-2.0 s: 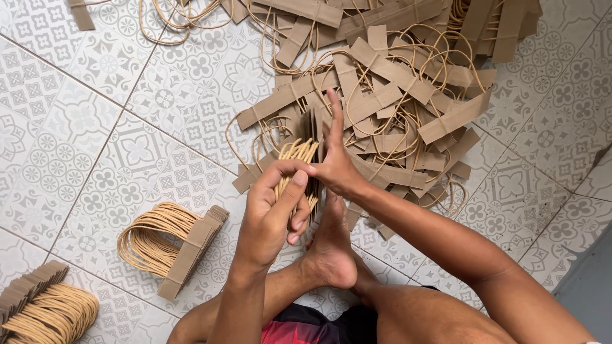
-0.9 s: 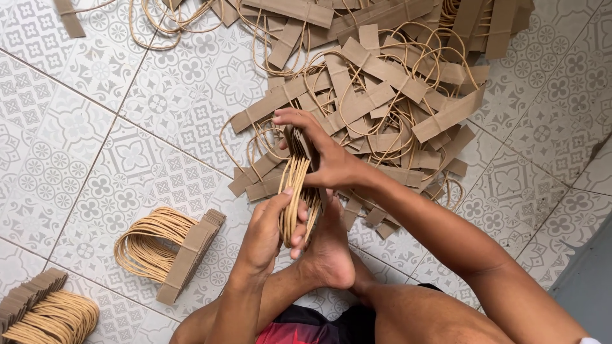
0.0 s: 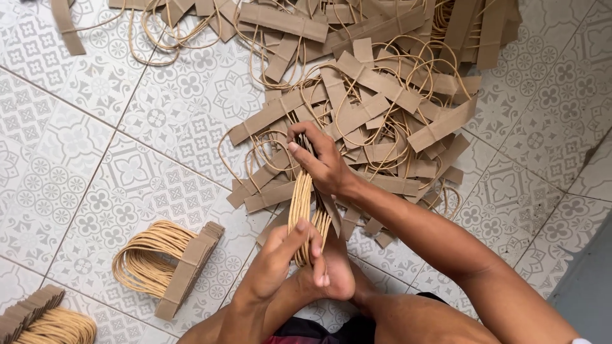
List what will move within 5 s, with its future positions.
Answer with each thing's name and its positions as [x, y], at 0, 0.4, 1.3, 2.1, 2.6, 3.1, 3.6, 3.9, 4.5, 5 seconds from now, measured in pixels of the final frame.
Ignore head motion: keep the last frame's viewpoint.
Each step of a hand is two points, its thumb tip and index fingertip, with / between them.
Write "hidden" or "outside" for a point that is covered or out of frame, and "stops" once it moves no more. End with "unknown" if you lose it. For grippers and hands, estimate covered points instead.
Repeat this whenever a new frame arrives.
bunch of paper bag handles: [308, 199] [297, 192] [241, 146] [238, 144] [235, 149] [244, 188] [245, 289] [268, 269] [277, 261] [281, 245]
paper handle with brown strip: [380, 83] [380, 83] [296, 105] [298, 105] [311, 113] [298, 244] hidden hidden hidden hidden
left hand: [304, 219]/[317, 254] [288, 207]/[291, 239] [224, 117]/[246, 124] [224, 115]/[247, 122] [222, 124]/[244, 129] [247, 184]/[281, 190] [263, 278]/[276, 290] [293, 294]/[311, 312] [285, 261]/[305, 299] [293, 248]/[299, 292]
right hand: [294, 149]/[289, 146] [299, 144]/[281, 125] [336, 86]/[336, 82] [319, 70]/[332, 51] [325, 43]/[327, 46] [278, 185]/[272, 183] [272, 242]/[274, 190] [276, 256]/[275, 191] [255, 245]/[257, 176] [256, 245]/[248, 190]

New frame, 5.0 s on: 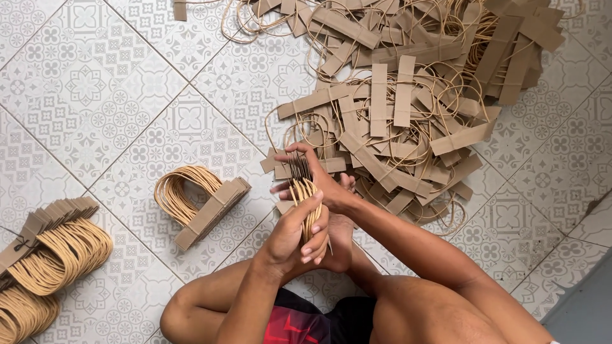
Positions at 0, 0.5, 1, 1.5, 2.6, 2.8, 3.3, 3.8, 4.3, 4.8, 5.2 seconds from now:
bunch of paper bag handles: [306, 196] [306, 190] [283, 185] [257, 160] [278, 157] [271, 157] [260, 151] [260, 150] [284, 161] [303, 175] [259, 170]
left hand: [320, 192]/[315, 231] [305, 201]/[315, 237] [267, 185]/[271, 212] [259, 151]/[276, 169] [271, 142]/[299, 156] [284, 154]/[291, 153] [265, 161]/[272, 149] [241, 142]/[267, 152] [294, 164]/[299, 184] [311, 164]/[313, 194] [261, 166]/[265, 184]
right hand: [281, 196]/[286, 149] [292, 169]/[295, 138] [284, 184]/[276, 136] [326, 143]/[324, 144] [317, 154]/[284, 141] [306, 199]/[287, 114] [283, 184]/[277, 153] [289, 182]/[287, 161] [293, 163]/[291, 135] [293, 158]/[292, 155] [300, 164]/[281, 116]

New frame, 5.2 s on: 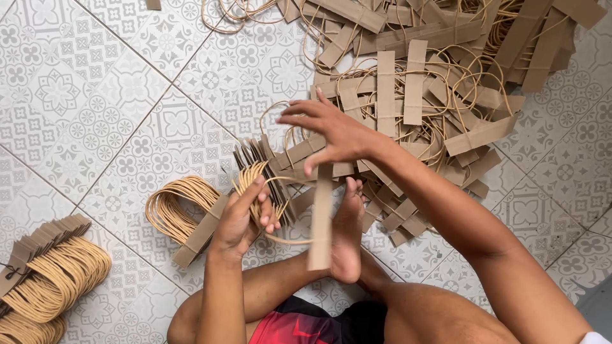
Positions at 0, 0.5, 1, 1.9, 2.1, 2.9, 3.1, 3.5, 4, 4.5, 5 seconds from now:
bunch of paper bag handles: [256, 183] [245, 174] [231, 168] [262, 172] [286, 177] [314, 200] [312, 198] [316, 196] [313, 203] [301, 179] [296, 117]
left hand: [259, 179]/[264, 198] [228, 169]/[241, 188] [214, 165]/[227, 183] [255, 161]/[280, 169] [286, 182]/[304, 183] [328, 193]/[336, 219] [311, 181]/[330, 210] [316, 175]/[329, 208] [311, 178]/[308, 218] [300, 155]/[300, 187] [292, 108]/[298, 130]
right hand: [302, 181]/[277, 120] [311, 130]/[315, 127] [280, 108]/[280, 106] [296, 161]/[298, 172] [296, 177]/[291, 187] [294, 178]/[306, 179] [305, 174]/[303, 174] [295, 193]/[301, 180] [284, 182]/[314, 183] [294, 168]/[281, 148] [359, 81]/[357, 74]

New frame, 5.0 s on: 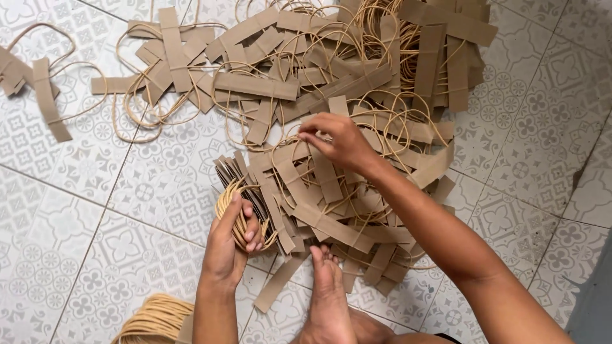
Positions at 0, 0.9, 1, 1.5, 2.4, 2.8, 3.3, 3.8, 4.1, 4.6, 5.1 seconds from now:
bunch of paper bag handles: [244, 203] [247, 171] [245, 171] [235, 181] [261, 270] [248, 269] [241, 269] [250, 265] [261, 266] [273, 257] [273, 266]
left hand: [236, 195]/[249, 215] [241, 159]/[254, 178] [241, 160]/[254, 179] [233, 170]/[248, 188] [281, 274]/[297, 269] [272, 266]/[280, 266] [287, 276]/[274, 258] [288, 280]/[270, 249] [296, 298]/[281, 261] [286, 290]/[291, 252] [269, 277]/[295, 258]
right hand: [302, 140]/[298, 133] [335, 27]/outside [328, 29]/[294, 4] [323, 19]/[329, 20] [268, 265]/[262, 252] [272, 247]/[266, 234] [276, 251]/[263, 248] [280, 250]/[256, 242] [271, 257]/[275, 198] [278, 252]/[273, 201] [271, 262]/[272, 191]

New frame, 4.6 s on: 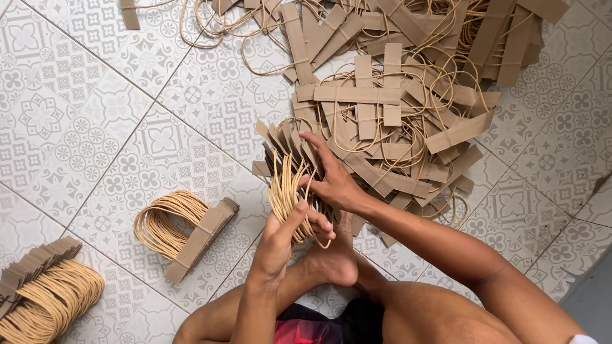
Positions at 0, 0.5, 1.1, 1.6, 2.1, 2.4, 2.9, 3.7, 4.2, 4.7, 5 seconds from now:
bunch of paper bag handles: [292, 182] [289, 194] [297, 193] [304, 202] [305, 199] [301, 196] [293, 187] [259, 184] [231, 176] [215, 174] [209, 178]
left hand: [302, 202]/[310, 178] [286, 195]/[310, 191] [299, 199]/[310, 205] [324, 199]/[326, 230] [325, 202]/[322, 233] [321, 194]/[317, 231] [305, 183]/[309, 218] [251, 176]/[260, 216] [215, 168]/[226, 202] [197, 165]/[211, 194] [192, 167]/[209, 194]
right hand: [296, 182]/[300, 136] [287, 192]/[300, 128] [294, 187]/[295, 126] [294, 198]/[282, 147] [294, 188]/[285, 146] [286, 195]/[288, 137] [277, 171]/[279, 138] [270, 174]/[253, 114] [289, 134]/[287, 119] [293, 134]/[289, 125] [286, 131]/[286, 129]

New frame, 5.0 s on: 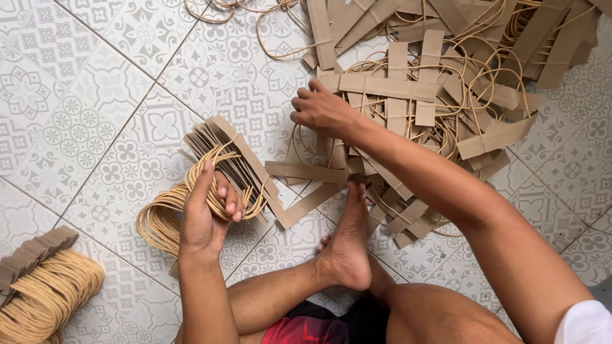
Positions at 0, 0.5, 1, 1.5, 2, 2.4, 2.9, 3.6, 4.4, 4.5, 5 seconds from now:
bunch of paper bag handles: [222, 174] [165, 182] [135, 184] [299, 166] [221, 194] [233, 190] [253, 179] [283, 175] [333, 199] [335, 203] [349, 209]
paper handle with brown strip: hidden [205, 128] [139, 154] [199, 255] stops
left hand: [204, 162]/[221, 192] [114, 179]/[143, 203] [68, 190]/[94, 215] [340, 205]/[327, 181] [249, 200]/[239, 166] [253, 196]/[252, 175] [267, 183]/[270, 164] [319, 186]/[304, 155] [348, 208]/[379, 250] [348, 210]/[378, 260] [401, 232]/[401, 281]
right hand: [301, 118]/[302, 117] [321, 121]/[321, 120] [376, 108]/[373, 110] [318, 175]/[308, 179] [401, 196]/[387, 119] [434, 125]/[405, 103] [404, 97]/[369, 70] [329, 210]/[289, 163] [310, 177]/[309, 129] [312, 189]/[312, 122] [307, 189]/[308, 136]

